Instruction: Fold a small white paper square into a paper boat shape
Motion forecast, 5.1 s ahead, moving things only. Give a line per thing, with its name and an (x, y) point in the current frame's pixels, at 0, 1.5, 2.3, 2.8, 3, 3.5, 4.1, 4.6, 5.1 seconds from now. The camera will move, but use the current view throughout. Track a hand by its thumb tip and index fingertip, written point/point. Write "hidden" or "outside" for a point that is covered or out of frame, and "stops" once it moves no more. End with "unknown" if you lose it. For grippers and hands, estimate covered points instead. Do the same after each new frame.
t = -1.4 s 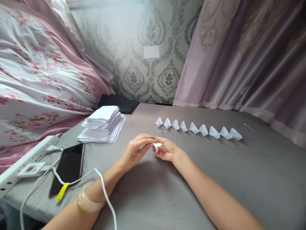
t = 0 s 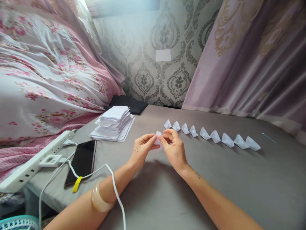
small white folded paper: (158, 138) (158, 137) (163, 151) (162, 149) (160, 151) (156, 150) stops
right hand: (161, 137)/(162, 134) (160, 136)/(159, 136) (162, 141)/(159, 143) (161, 138)/(160, 140) (161, 140)/(159, 143) (158, 142)/(157, 145) (155, 142)/(156, 140) (156, 142)/(159, 140) (156, 142)/(157, 138)

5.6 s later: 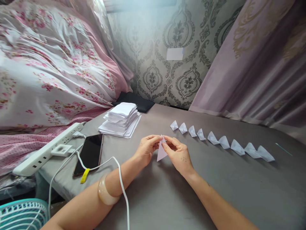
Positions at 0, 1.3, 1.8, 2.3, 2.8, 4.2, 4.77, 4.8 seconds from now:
small white folded paper: (162, 150) (163, 155) (161, 154) (168, 149) stops
left hand: (163, 137)/(162, 139) (169, 141)/(167, 144) (165, 141)/(163, 143) (164, 139)/(163, 141) (167, 141)/(166, 143) (169, 143)/(165, 143) (170, 145)/(167, 147) (170, 146)/(166, 147)
right hand: (164, 143)/(162, 137) (165, 141)/(164, 147) (164, 144)/(164, 146) (170, 140)/(171, 142) (172, 139)/(171, 140) stops

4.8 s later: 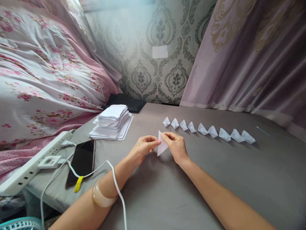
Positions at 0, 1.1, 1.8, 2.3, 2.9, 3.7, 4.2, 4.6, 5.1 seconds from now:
small white folded paper: (162, 144) (160, 138) (159, 138) (159, 141) (158, 142) (160, 136) (157, 134) (162, 144) (162, 149)
left hand: (162, 141)/(159, 143) (157, 136)/(157, 139) (159, 138)/(156, 139) (162, 148)/(164, 147) (162, 150)/(163, 150) (159, 140)/(160, 137) (153, 133)/(153, 133) (162, 147)/(157, 151) (163, 145)/(159, 149)
right hand: (163, 134)/(161, 135) (165, 135)/(162, 139) (162, 136)/(161, 139) (163, 138)/(163, 143) (163, 138)/(163, 144) (163, 135)/(163, 133) (160, 135)/(158, 135) (163, 134)/(163, 141) (161, 140)/(161, 146)

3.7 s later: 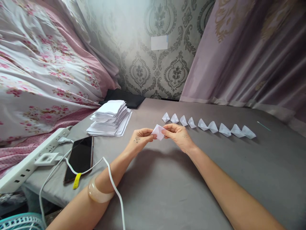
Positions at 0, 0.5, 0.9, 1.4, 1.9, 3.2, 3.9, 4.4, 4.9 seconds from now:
small white folded paper: (159, 132) (156, 130) (161, 140) (161, 145) (160, 147) (160, 147) (163, 147) (163, 137) (160, 142)
left hand: (158, 136)/(159, 133) (152, 129)/(152, 130) (161, 143)/(156, 147) (162, 141)/(158, 145) (155, 145)/(157, 144) (154, 145)/(154, 145) (160, 143)/(157, 144) (160, 134)/(160, 134) (161, 137)/(159, 140)
right hand: (162, 131)/(163, 129) (160, 131)/(158, 131) (162, 130)/(163, 137) (160, 136)/(160, 142) (161, 141)/(159, 140) (164, 142)/(167, 145) (167, 143)/(168, 144) (167, 138)/(165, 139) (163, 143)/(163, 141)

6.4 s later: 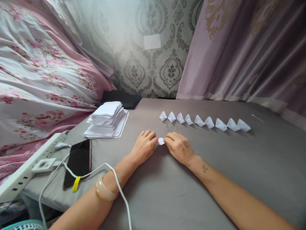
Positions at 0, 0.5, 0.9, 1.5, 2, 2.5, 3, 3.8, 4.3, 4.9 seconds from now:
small white folded paper: (161, 141) (160, 143) (160, 143) (161, 138) (161, 140) (163, 142) (160, 133) (162, 133) (165, 142) (164, 146)
left hand: (157, 142)/(158, 144) (157, 143)/(155, 146) (157, 143)/(155, 144) (161, 141)/(157, 139) (161, 137)/(159, 141) (162, 139)/(161, 143) (160, 137)/(160, 137) (161, 137)/(161, 137) (163, 137)/(161, 147) (166, 146)/(163, 151)
right hand: (167, 141)/(164, 145) (165, 142)/(166, 146) (165, 142)/(167, 145) (165, 137)/(165, 138) (165, 133)/(164, 134) (163, 138)/(163, 141) (163, 139)/(163, 142) (163, 136)/(162, 136) (168, 141)/(165, 144) (168, 146)/(167, 149)

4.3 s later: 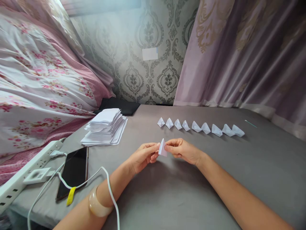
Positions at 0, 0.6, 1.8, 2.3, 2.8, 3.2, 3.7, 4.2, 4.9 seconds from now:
left hand: (160, 143)/(159, 153) (164, 152)/(161, 157) (158, 142)/(158, 145) (162, 149)/(160, 154) (160, 155)/(162, 154) (161, 155)/(161, 155) (161, 153)/(163, 156) (159, 150)/(160, 153) (159, 149)/(156, 152)
right hand: (166, 147)/(163, 150) (166, 152)/(165, 155) (162, 142)/(160, 146) (162, 143)/(161, 148) (161, 147)/(160, 148) (169, 153)/(163, 154) (165, 154)/(164, 156) (166, 150)/(164, 155) (165, 149)/(167, 155)

